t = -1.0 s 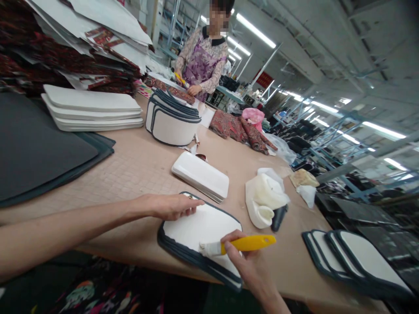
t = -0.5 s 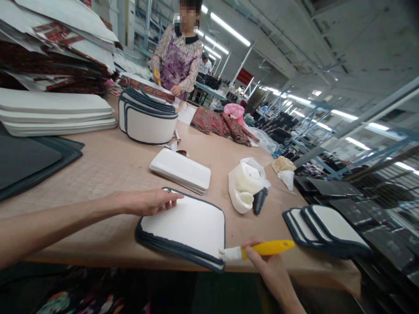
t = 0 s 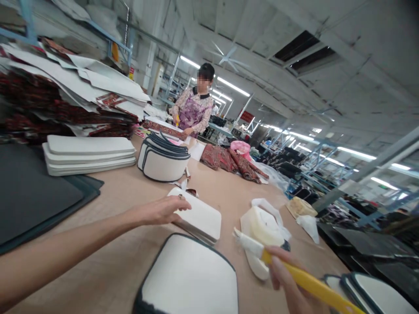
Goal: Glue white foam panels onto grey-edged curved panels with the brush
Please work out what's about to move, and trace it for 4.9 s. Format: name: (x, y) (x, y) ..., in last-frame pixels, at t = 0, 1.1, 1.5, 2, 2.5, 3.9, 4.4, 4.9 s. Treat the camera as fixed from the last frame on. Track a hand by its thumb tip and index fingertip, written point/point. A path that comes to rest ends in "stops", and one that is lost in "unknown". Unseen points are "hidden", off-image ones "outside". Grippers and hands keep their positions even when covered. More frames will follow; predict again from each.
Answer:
yellow-handled glue brush: (295, 273) (227, 227) (229, 227) (228, 225) (232, 217) hidden hidden outside
white foam panel: (196, 212) (196, 212) (192, 214) (195, 210) (199, 208) (196, 299) (197, 294) (200, 294)
left hand: (178, 222)/(190, 215) (165, 212)/(180, 200) (166, 211)/(180, 200) (163, 201)/(172, 201) (167, 198)/(170, 195) (164, 252)/(166, 244) (165, 258)/(173, 236) (164, 258)/(175, 232)
right hand: (267, 251)/(259, 241) (224, 240)/(217, 220) (224, 241)/(218, 221) (218, 235)/(220, 218) (229, 223)/(224, 208) unknown

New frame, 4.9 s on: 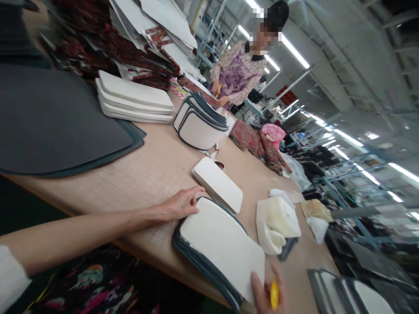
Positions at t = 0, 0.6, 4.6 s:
yellow-handled glue brush: (274, 293) (275, 285) (235, 234)
white foam panel: (224, 247) (224, 237) (209, 227)
left hand: (196, 212)/(206, 194) (203, 205)/(205, 188) (196, 238)/(203, 219)
right hand: (257, 271)/(271, 264) (260, 270)/(268, 259) (213, 242)/(213, 243)

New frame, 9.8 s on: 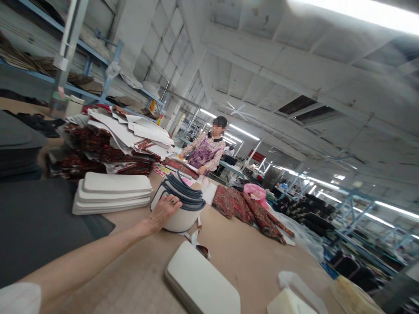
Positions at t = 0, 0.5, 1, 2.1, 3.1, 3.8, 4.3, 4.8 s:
yellow-handled glue brush: hidden hidden (239, 267) (205, 226) outside outside outside outside
grey-edged curved panel: (181, 219) (180, 221) (180, 221) (177, 219) outside outside outside outside
left hand: (176, 213)/(184, 210) (179, 214)/(179, 216) (183, 223)/(184, 220) (187, 210)/(188, 209) outside/(196, 278) outside outside outside

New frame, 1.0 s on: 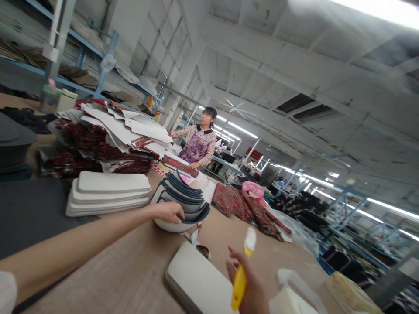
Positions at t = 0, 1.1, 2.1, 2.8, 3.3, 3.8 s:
yellow-handled glue brush: (242, 270) (206, 227) outside outside outside outside
grey-edged curved panel: (181, 222) (177, 219) outside outside outside outside
left hand: (183, 224)/(184, 221) (187, 210)/(188, 209) outside/(199, 284) outside outside outside
right hand: (223, 253)/(221, 243) (202, 229)/(195, 224) outside outside outside outside

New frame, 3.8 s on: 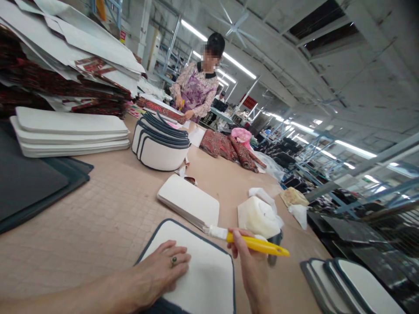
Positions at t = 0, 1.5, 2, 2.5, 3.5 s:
yellow-handled glue brush: (247, 241) (299, 277) (296, 283) (306, 239) (208, 180)
left hand: (167, 281)/(190, 277) (167, 272)/(188, 273) unknown
right hand: (238, 232)/(233, 231) (284, 268)/(284, 264) (283, 276)/(276, 270) (285, 230)/(282, 228) (201, 177)/(202, 181)

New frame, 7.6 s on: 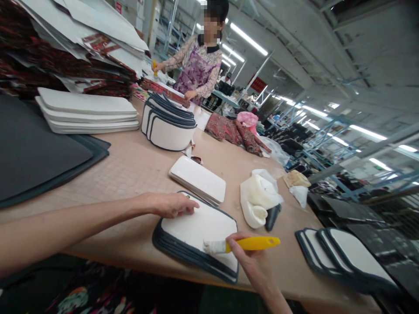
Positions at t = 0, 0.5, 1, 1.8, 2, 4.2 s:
yellow-handled glue brush: (242, 244) (300, 259) (234, 185) (245, 167) hidden (257, 246)
white foam panel: (198, 177) (198, 177) (204, 181) (213, 159) (229, 155) (199, 220)
left hand: (176, 213)/(199, 212) (183, 211)/(202, 212) (184, 181)/(194, 169) (189, 148)/(184, 147) (195, 135)/(189, 133) (187, 207)/(178, 205)
right hand: (230, 239)/(229, 246) (280, 246)/(275, 248) (225, 186)/(223, 180) (235, 164)/(238, 158) unknown

